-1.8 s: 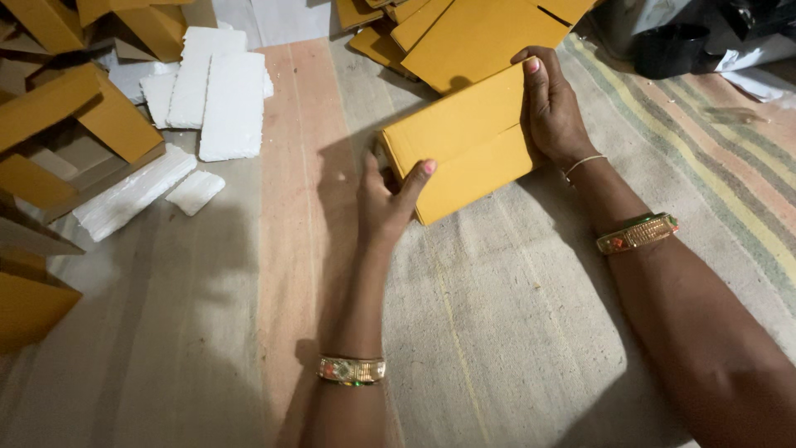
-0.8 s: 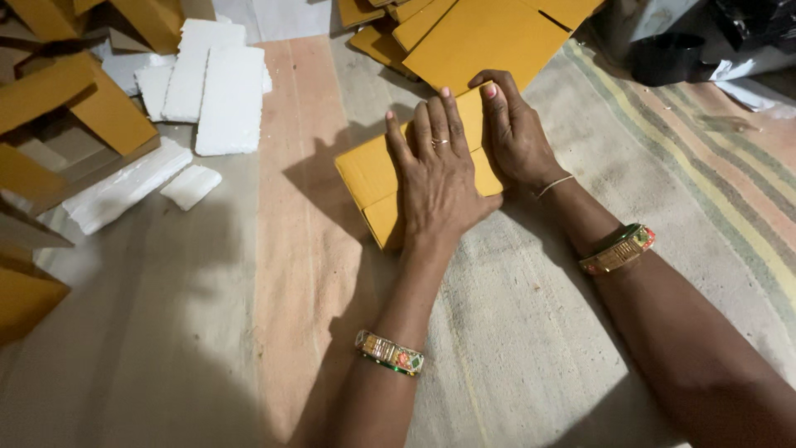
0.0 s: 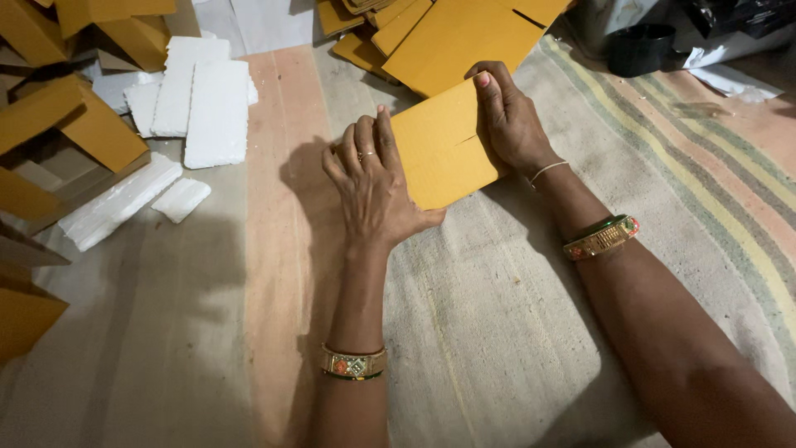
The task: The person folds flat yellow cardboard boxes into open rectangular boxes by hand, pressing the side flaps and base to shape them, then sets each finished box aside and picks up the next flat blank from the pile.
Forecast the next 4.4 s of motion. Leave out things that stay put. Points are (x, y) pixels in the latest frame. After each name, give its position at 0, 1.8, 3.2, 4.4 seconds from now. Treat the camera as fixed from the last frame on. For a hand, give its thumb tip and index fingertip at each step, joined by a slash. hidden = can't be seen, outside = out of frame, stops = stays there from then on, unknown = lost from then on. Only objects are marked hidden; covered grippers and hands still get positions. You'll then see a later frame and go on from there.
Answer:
yellow cardboard box: (466, 37) (466, 37) (432, 95) (469, 119)
left hand: (446, 201)/(378, 109) (291, 159)/(292, 165) (350, 153)/(340, 136) (401, 187)/(372, 152)

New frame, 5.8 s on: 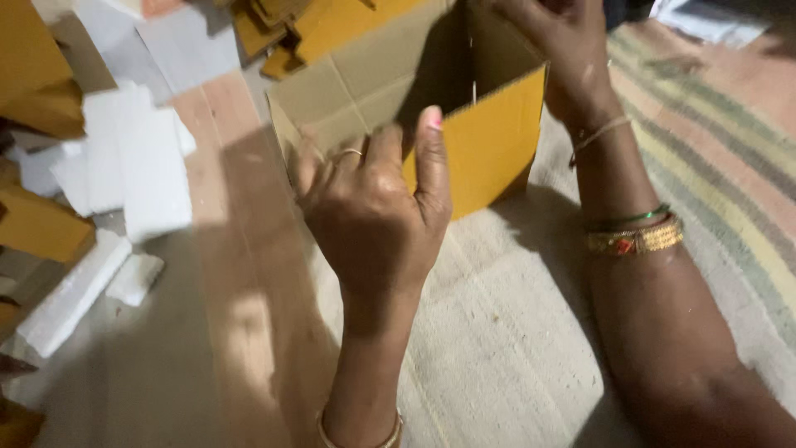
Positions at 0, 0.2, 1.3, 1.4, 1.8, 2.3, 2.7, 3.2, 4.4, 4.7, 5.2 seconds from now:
yellow cardboard box: (423, 112) (415, 126) (426, 150) (426, 148) (427, 150) (426, 151) (429, 154) (425, 155) (426, 160) stops
left hand: (426, 127)/(400, 148) (404, 125)/(400, 175) (289, 143)/(274, 119) (288, 144)/(269, 116) (350, 165)/(332, 120) (358, 159)/(352, 120) (360, 142)/(326, 119) (349, 147)/(293, 100) (332, 159)/(331, 130) (337, 164)/(335, 138) (340, 163)/(337, 139)

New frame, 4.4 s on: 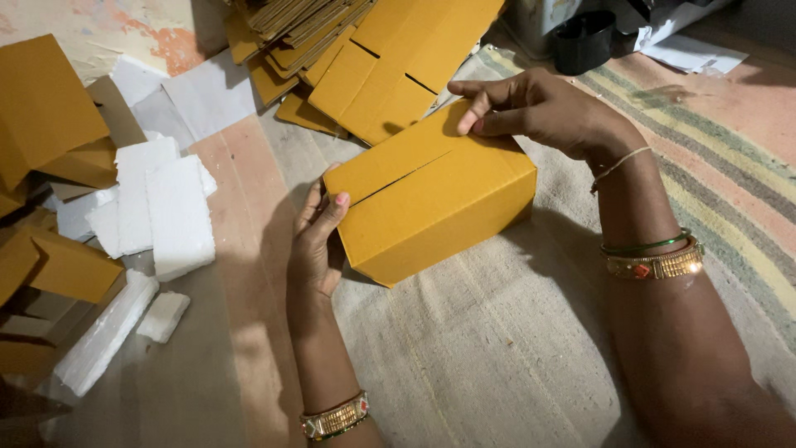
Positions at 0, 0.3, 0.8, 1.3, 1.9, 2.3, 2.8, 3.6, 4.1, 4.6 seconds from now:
yellow cardboard box: (433, 189) (423, 193) (427, 190) (429, 186) (429, 188) (428, 190) (426, 191) (459, 189) (454, 192) (456, 199)
left hand: (345, 194)/(342, 166) (349, 198)/(346, 173) (352, 197)/(348, 174) (349, 195)/(345, 177) (351, 194)/(342, 172) (346, 194)/(340, 170) (339, 205)/(359, 206) (433, 259)/(443, 236) (487, 279)/(450, 245) (429, 243)/(355, 213)
right hand: (472, 133)/(465, 134) (440, 157)/(424, 141) (467, 149)/(468, 128) (416, 189)/(420, 162) (479, 135)/(480, 124) (470, 145)/(475, 133) (458, 140)/(479, 103) (526, 55)/(504, 87) (499, 86)/(494, 130) (484, 143)/(472, 104)

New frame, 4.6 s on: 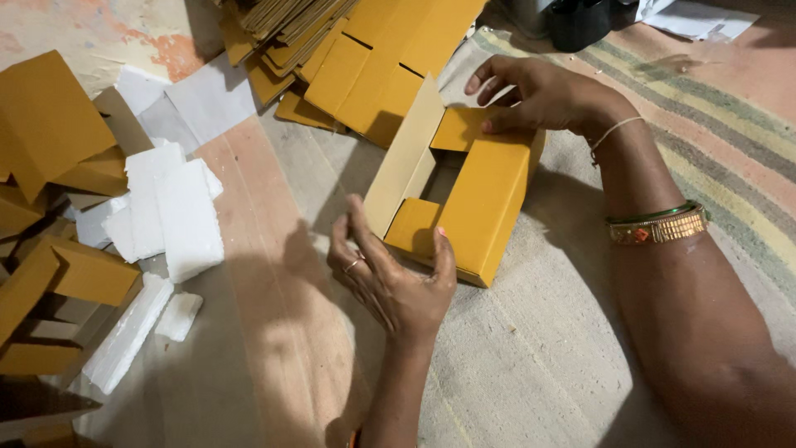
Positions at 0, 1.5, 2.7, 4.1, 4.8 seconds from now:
yellow cardboard box: (458, 187) (482, 180) (442, 155) (430, 166) (432, 164)
left hand: (433, 233)/(356, 207) (456, 230)/(396, 201) (417, 226)/(373, 180) (392, 217)/(346, 185) (393, 213)/(363, 185)
right hand: (485, 128)/(471, 89) (481, 102)/(505, 97) (472, 71)/(469, 49) (455, 89)/(440, 74) (460, 83)/(451, 78)

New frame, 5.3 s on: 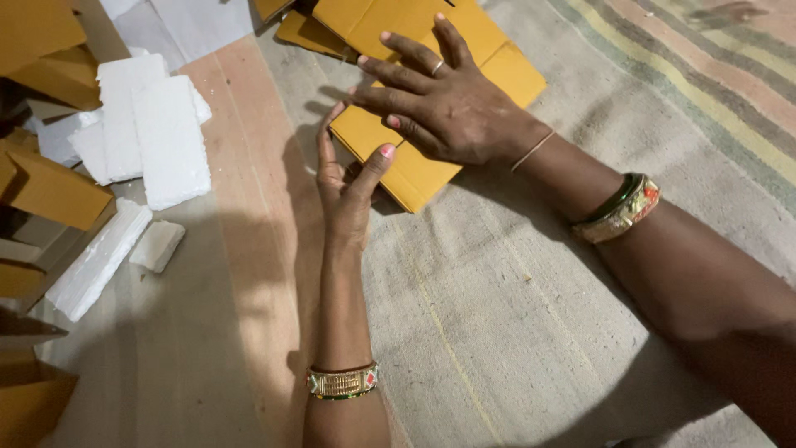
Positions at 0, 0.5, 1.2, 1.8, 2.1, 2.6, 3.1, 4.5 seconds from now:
yellow cardboard box: (435, 109) (429, 111) (405, 121) (391, 129) (389, 127) (396, 125) (404, 111) (364, 152)
left hand: (386, 148)/(345, 103) (393, 150)/(352, 106) (368, 149)/(316, 88) (361, 165)/(313, 104) (355, 156)/(310, 101) (356, 161)/(309, 104) (368, 147)/(302, 90) (487, 148)/(410, 83)

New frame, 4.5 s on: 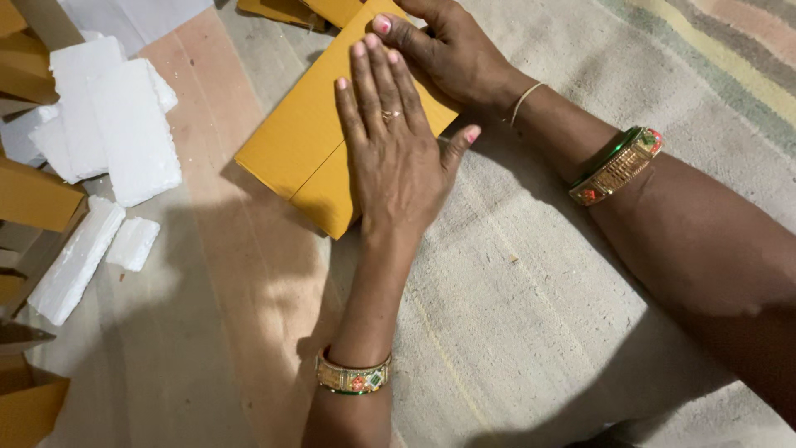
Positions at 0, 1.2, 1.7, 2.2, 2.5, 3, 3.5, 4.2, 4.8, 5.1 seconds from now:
yellow cardboard box: (342, 131) (390, 92) (411, 79) (410, 84) (415, 80) (380, 99) (367, 124) (364, 118) (393, 92) (386, 84)
left hand: (473, 118)/(385, 50) (354, 131)/(336, 112) (357, 115)/(351, 96) (372, 114)/(356, 88) (376, 116)/(359, 88) (462, 144)/(344, 45) (461, 141)/(352, 40) (457, 98)/(349, 43) (345, 124)/(321, 113) (360, 132)/(322, 98)
right hand: (385, 28)/(373, 26) outside/(442, 14) (358, 74)/(321, 26) outside outside outside outside outside outside outside

